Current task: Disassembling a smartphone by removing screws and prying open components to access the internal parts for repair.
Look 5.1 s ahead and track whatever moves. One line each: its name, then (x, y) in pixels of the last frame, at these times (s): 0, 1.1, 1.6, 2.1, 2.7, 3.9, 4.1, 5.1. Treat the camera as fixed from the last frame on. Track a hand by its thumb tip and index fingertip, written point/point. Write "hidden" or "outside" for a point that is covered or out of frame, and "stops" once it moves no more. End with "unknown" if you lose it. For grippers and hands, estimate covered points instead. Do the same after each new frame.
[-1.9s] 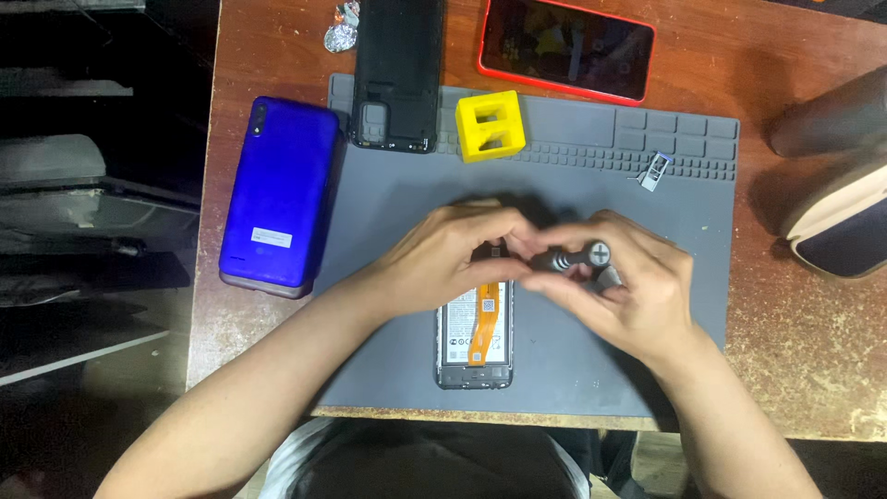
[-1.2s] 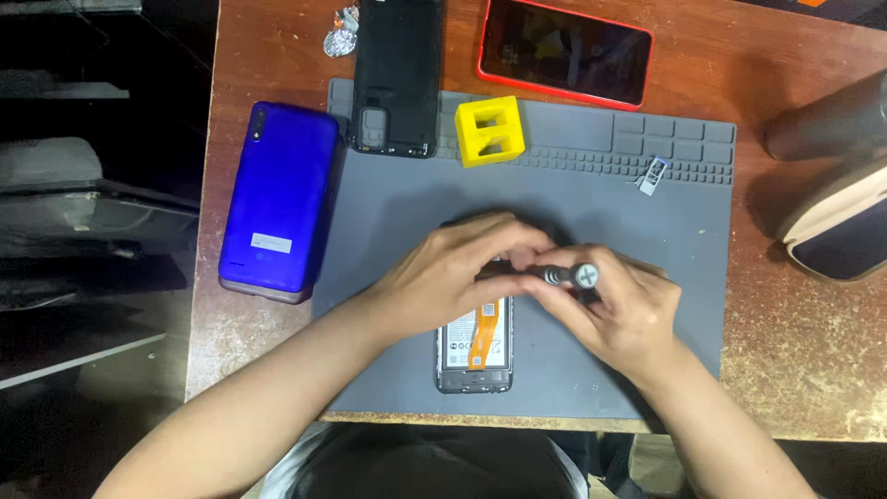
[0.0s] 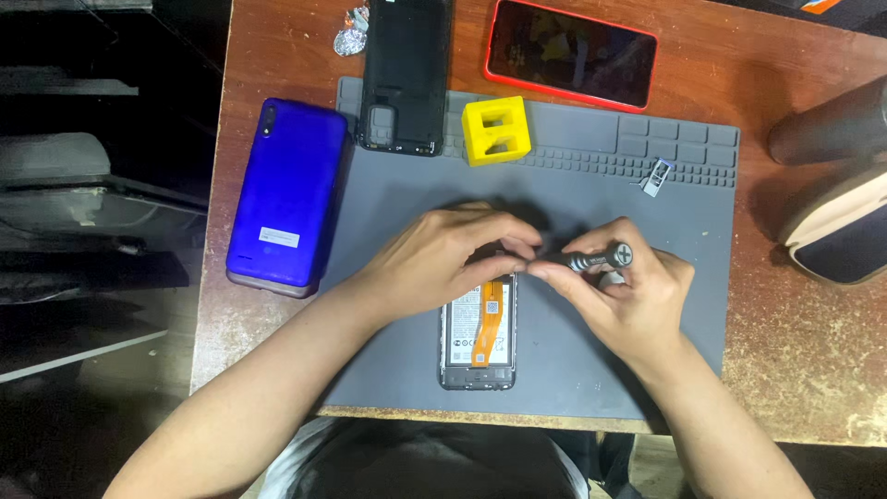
precision screwdriver: (588, 261) (583, 206) (616, 188) (619, 183) (618, 183) (594, 185) (572, 146) (479, 132)
black phone back cover: (406, 71) (406, 71) (406, 71) (404, 70) (390, 48) (396, 36) (401, 38) (406, 43)
left hand: (519, 264)/(535, 246) (413, 142)/(414, 120) (376, 134)/(381, 106) (391, 156)/(397, 154) (369, 129)/(371, 131) (394, 115)/(402, 93) (393, 123)/(398, 96) (387, 121)/(391, 123)
right hand: (538, 260)/(573, 250) (558, 211)/(572, 197) (594, 188)/(602, 187) (597, 185)/(607, 181) (595, 186)/(603, 183) (565, 182)/(579, 179) (533, 148)/(550, 136) (456, 128)/(465, 119)

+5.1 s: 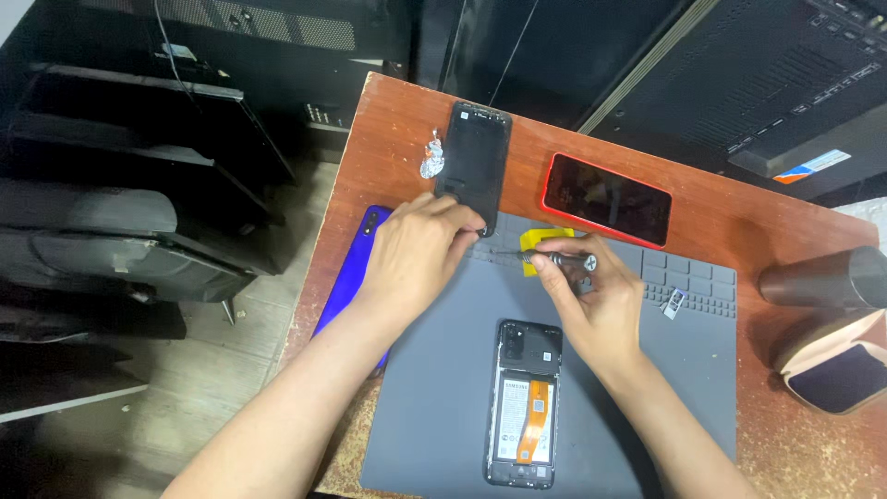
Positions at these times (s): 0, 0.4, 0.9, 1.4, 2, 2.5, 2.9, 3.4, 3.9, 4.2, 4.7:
precision screwdriver: (553, 259) (557, 258) (594, 298) (583, 381) (575, 383) (569, 405) (560, 425) (565, 417) (566, 409) (567, 411) (563, 416)
left hand: (468, 235)/(472, 237) (469, 238)/(473, 239) (492, 258)/(490, 258) (494, 330)/(499, 331) (491, 342)/(494, 337) (490, 346)/(493, 339) (489, 347)/(493, 338) (490, 350)/(492, 340) (495, 359)/(492, 344) stops
right hand: (535, 254)/(542, 247) (540, 256)/(547, 248) (581, 294)/(581, 290) (568, 377)/(573, 372) (562, 373)/(565, 365) (555, 400)/(565, 393) (543, 420)/(553, 413) (551, 414)/(563, 405) (553, 406)/(564, 397) (556, 407)/(566, 398) (553, 411)/(561, 403)

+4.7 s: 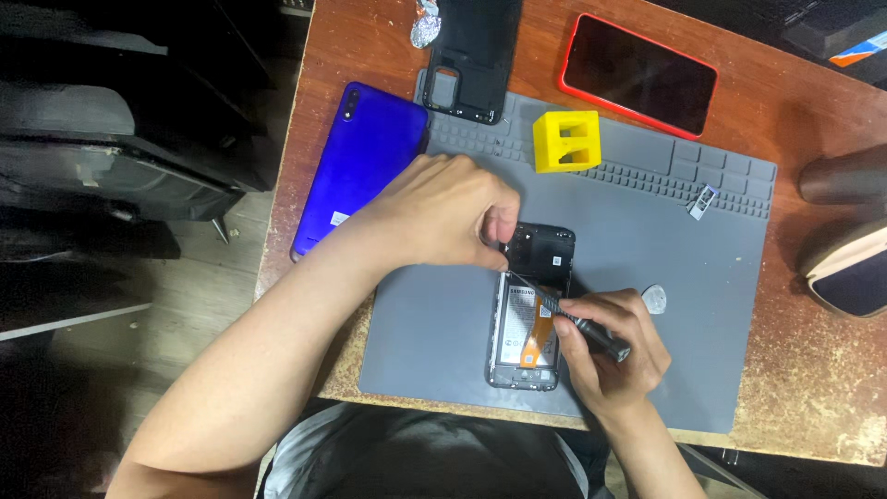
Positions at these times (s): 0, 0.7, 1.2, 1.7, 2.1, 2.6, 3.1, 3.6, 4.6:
precision screwdriver: (574, 320) (576, 314) (583, 297) (580, 285) (580, 284) (585, 292) (586, 297) stops
right hand: (563, 315)/(571, 307) (564, 311)/(577, 303) (580, 294)/(585, 289) (579, 280)/(579, 277) (583, 279)/(581, 275) (587, 285)/(589, 280) (583, 292)/(590, 285) (578, 291)/(587, 287) (572, 291)/(586, 285)

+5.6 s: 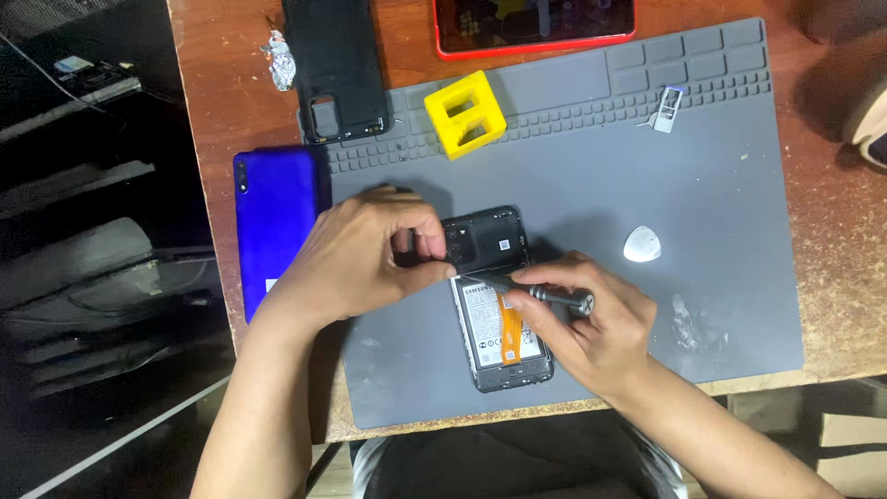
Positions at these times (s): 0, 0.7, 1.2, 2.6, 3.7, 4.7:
precision screwdriver: (532, 291) (532, 296) (529, 299) (532, 302) (529, 303) (527, 309)
right hand: (515, 288)/(523, 275) (512, 295)/(519, 281) (513, 299)/(519, 284) (504, 303)/(525, 286) stops

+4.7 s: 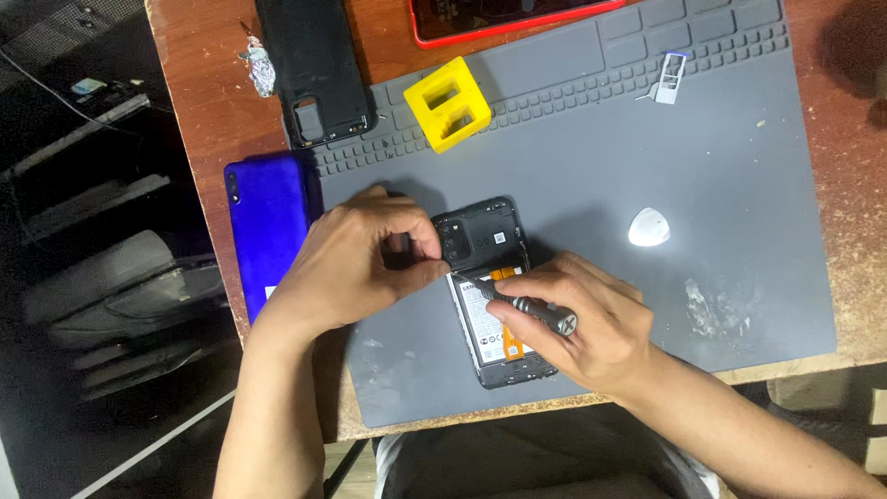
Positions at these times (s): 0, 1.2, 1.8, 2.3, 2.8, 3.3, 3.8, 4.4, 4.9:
precision screwdriver: (521, 304) (520, 296) (476, 272) (433, 276) (438, 270) (450, 279) (465, 267) (454, 278) (463, 273)
left hand: (440, 269)/(429, 267) (429, 276)/(423, 266) (427, 284)/(440, 260) (452, 299)/(439, 278) (447, 293)/(405, 265) (446, 307)/(435, 281) (450, 303)/(435, 268) (453, 305)/(429, 279) (451, 297)/(449, 266)
right hand: (492, 300)/(510, 286) (501, 291)/(505, 278) (433, 278)/(459, 265) (416, 302)/(433, 284) (426, 293)/(434, 252) (436, 300)/(459, 267) (429, 280)/(494, 257) (456, 302)/(451, 262) (431, 276)/(488, 259)

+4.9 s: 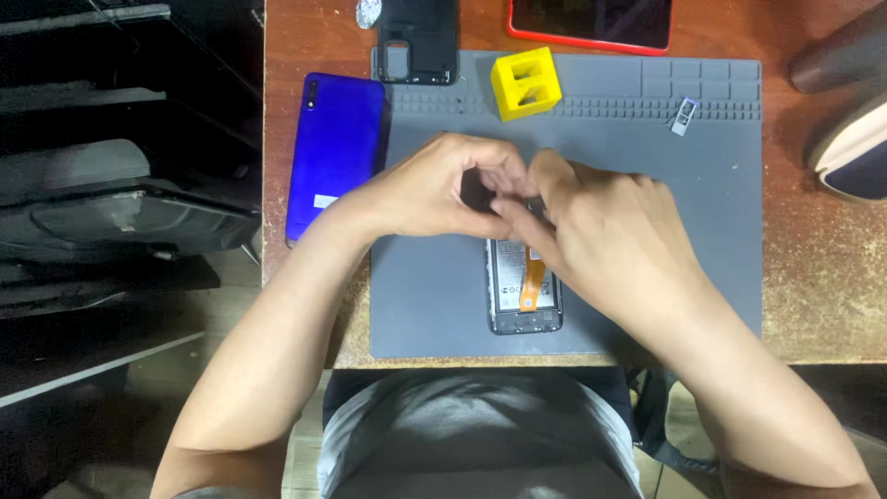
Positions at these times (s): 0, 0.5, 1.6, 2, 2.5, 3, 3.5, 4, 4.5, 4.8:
precision screwdriver: (534, 207) (553, 202) (572, 214) (568, 226) (567, 236) (566, 234) (564, 233) (565, 235) stops
left hand: (513, 229)/(524, 198) (488, 213)/(501, 201) (486, 216)/(495, 208) (488, 213)/(492, 201) stops
right hand: (502, 206)/(561, 197) (529, 198)/(559, 199) (552, 204)/(572, 212) (570, 214)/(580, 216) (569, 232)/(571, 230) (569, 229)/(572, 227) (566, 229)/(569, 226) (568, 229)/(573, 226) (572, 229)/(579, 227) (573, 231)/(582, 230)

